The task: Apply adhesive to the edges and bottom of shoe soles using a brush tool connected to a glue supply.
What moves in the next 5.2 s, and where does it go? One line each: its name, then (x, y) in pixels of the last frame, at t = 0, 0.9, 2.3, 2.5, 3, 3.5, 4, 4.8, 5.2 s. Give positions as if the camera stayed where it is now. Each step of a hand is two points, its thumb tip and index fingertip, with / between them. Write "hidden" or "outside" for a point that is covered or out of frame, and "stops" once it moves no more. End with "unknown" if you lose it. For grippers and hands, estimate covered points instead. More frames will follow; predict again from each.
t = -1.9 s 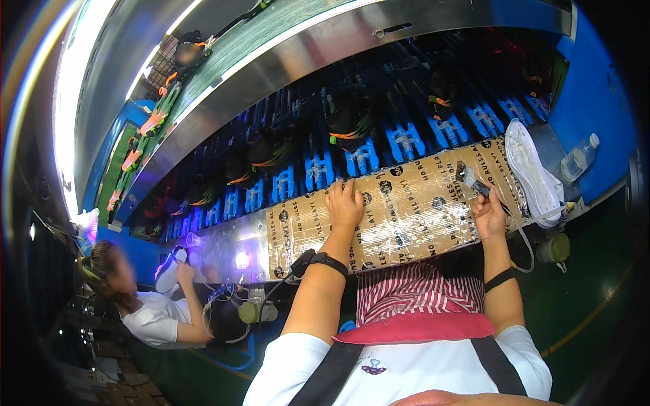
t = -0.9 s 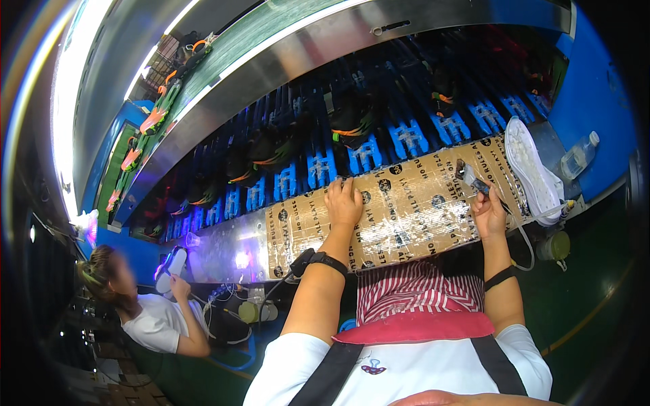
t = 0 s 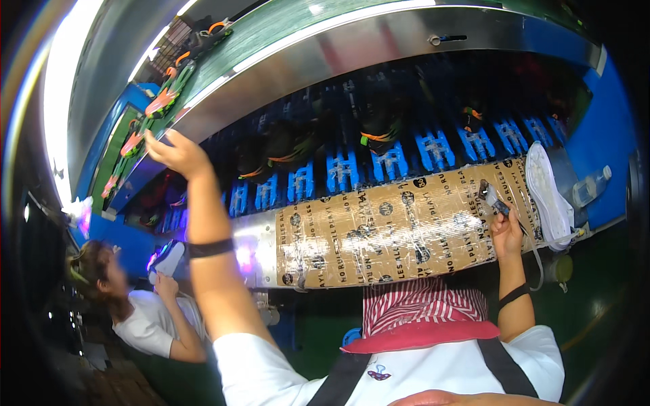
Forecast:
glue brush with black handle and feed tube: (500, 206) (494, 202) (509, 259) (513, 259) (464, 268) (446, 285) (432, 303) (433, 307) (431, 314)
black shoe sole with green and orange rim: (162, 100) (166, 104) (428, 249) (433, 253) (432, 266) (426, 267) (425, 260) (407, 252) (393, 252)
left hand: (170, 129)/(149, 129) (152, 113)/(148, 117) (397, 252)/(427, 251) (415, 262)/(445, 259) (417, 275)/(444, 268) (412, 278)/(439, 271) (401, 277)/(432, 275) (386, 266)/(422, 256) (377, 266)/(416, 249)
right hand: (513, 209)/(505, 203) (506, 204)/(499, 199) (519, 263)/(514, 253) (523, 264)/(520, 253) (459, 267)/(463, 258) (445, 290)/(449, 280) (431, 307)/(433, 297) (428, 311)/(431, 301) (426, 320)/(428, 307)

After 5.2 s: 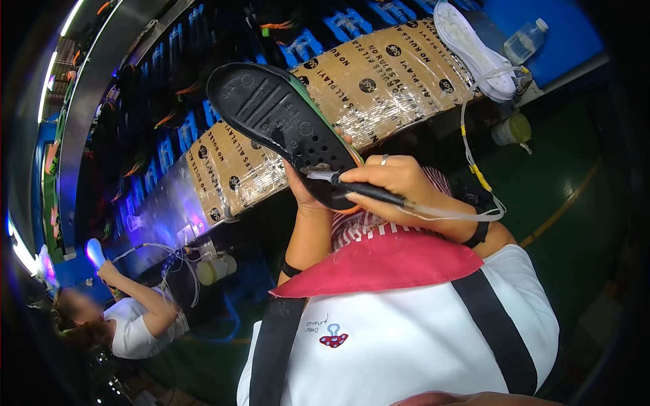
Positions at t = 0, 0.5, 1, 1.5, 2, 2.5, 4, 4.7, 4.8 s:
glue brush with black handle and feed tube: (360, 188) (362, 207) (364, 198) (367, 211) (376, 216) (365, 207) (384, 145) (367, 125) (365, 120)
black shoe sole with green and orange rim: (285, 129) (272, 130) (275, 128) (311, 120) (365, 132) (370, 148) (287, 104) (318, 151) (325, 153)
left hand: (282, 157)/(323, 125) (263, 161)/(302, 126) (259, 164)/(313, 130) (280, 150)/(310, 131) (325, 148)/(344, 144) (343, 150)/(360, 149) (269, 122)/(287, 107) (284, 169)/(331, 144) (294, 173)/(339, 148)
right hand: (356, 198)/(351, 179) (360, 223)/(348, 204) (364, 220)/(351, 202) (369, 224)/(356, 209) (380, 230)/(367, 220) (370, 220)/(358, 207) (400, 154)/(389, 134) (372, 129)/(368, 116) (360, 124)/(357, 114)

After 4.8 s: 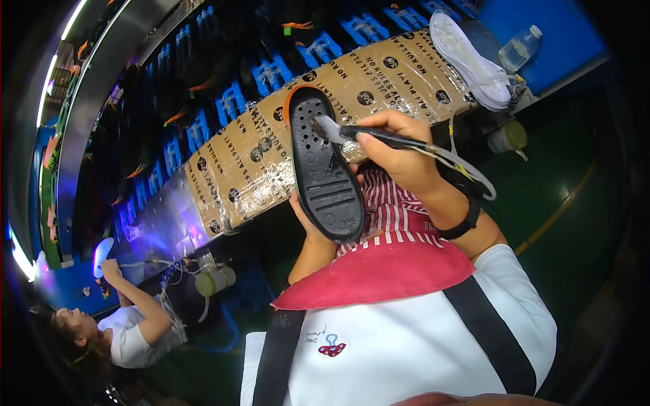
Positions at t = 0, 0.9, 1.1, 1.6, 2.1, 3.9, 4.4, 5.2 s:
glue brush with black handle and feed tube: (366, 134) (344, 139) (355, 142) (342, 156) (339, 160) (344, 209) (344, 217) (348, 231)
black shoe sole with green and orange rim: (324, 165) (336, 168) (333, 168) (323, 166) (313, 151) (263, 143) (267, 135) (338, 138)
left hand: (293, 186)/(338, 160) (308, 184)/(352, 165) (305, 185)/(350, 164) (299, 186)/(341, 162) (288, 189)/(323, 156) (240, 191)/(285, 128) (235, 187)/(289, 129) (269, 153)/(310, 131)
right hand: (360, 138)/(357, 127) (336, 145)/(336, 127) (344, 156)/(340, 139) (333, 170)/(334, 152) (333, 170)/(333, 151) (347, 216)/(339, 199) (351, 227)/(339, 213) (354, 238)/(341, 230)

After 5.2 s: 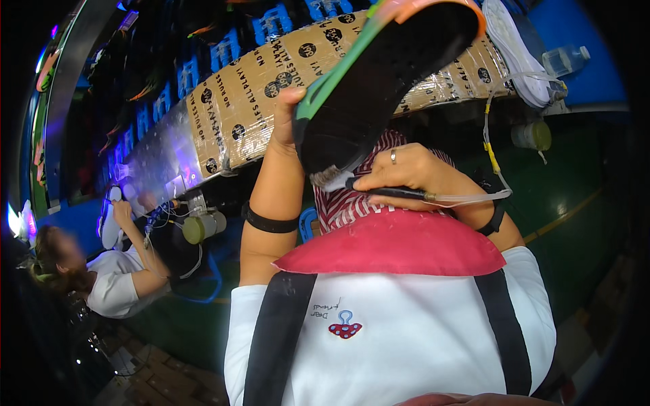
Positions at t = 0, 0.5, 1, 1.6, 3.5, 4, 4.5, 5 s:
glue brush with black handle and feed tube: (374, 188) (387, 188) (383, 178) (395, 183) (446, 120) (474, 58) (407, 42) (346, 60)
black shoe sole with green and orange rim: (376, 83) (384, 120) (372, 129) (356, 132) (318, 95) (286, 84) (300, 88) (309, 103)
left hand: (293, 84)/(342, 70) (336, 84)/(356, 98) (349, 91)/(361, 107) (339, 87)/(347, 107) (277, 72)/(311, 72) (215, 151)/(215, 115) (319, 155)/(240, 120) (336, 167)/(263, 136)
right hand: (379, 196)/(367, 185) (388, 200)/(375, 189) (388, 197)/(374, 186) (396, 193)/(383, 184) (447, 135)/(446, 113) (488, 63)/(479, 58) (432, 31)/(414, 33) (338, 52)/(339, 60)

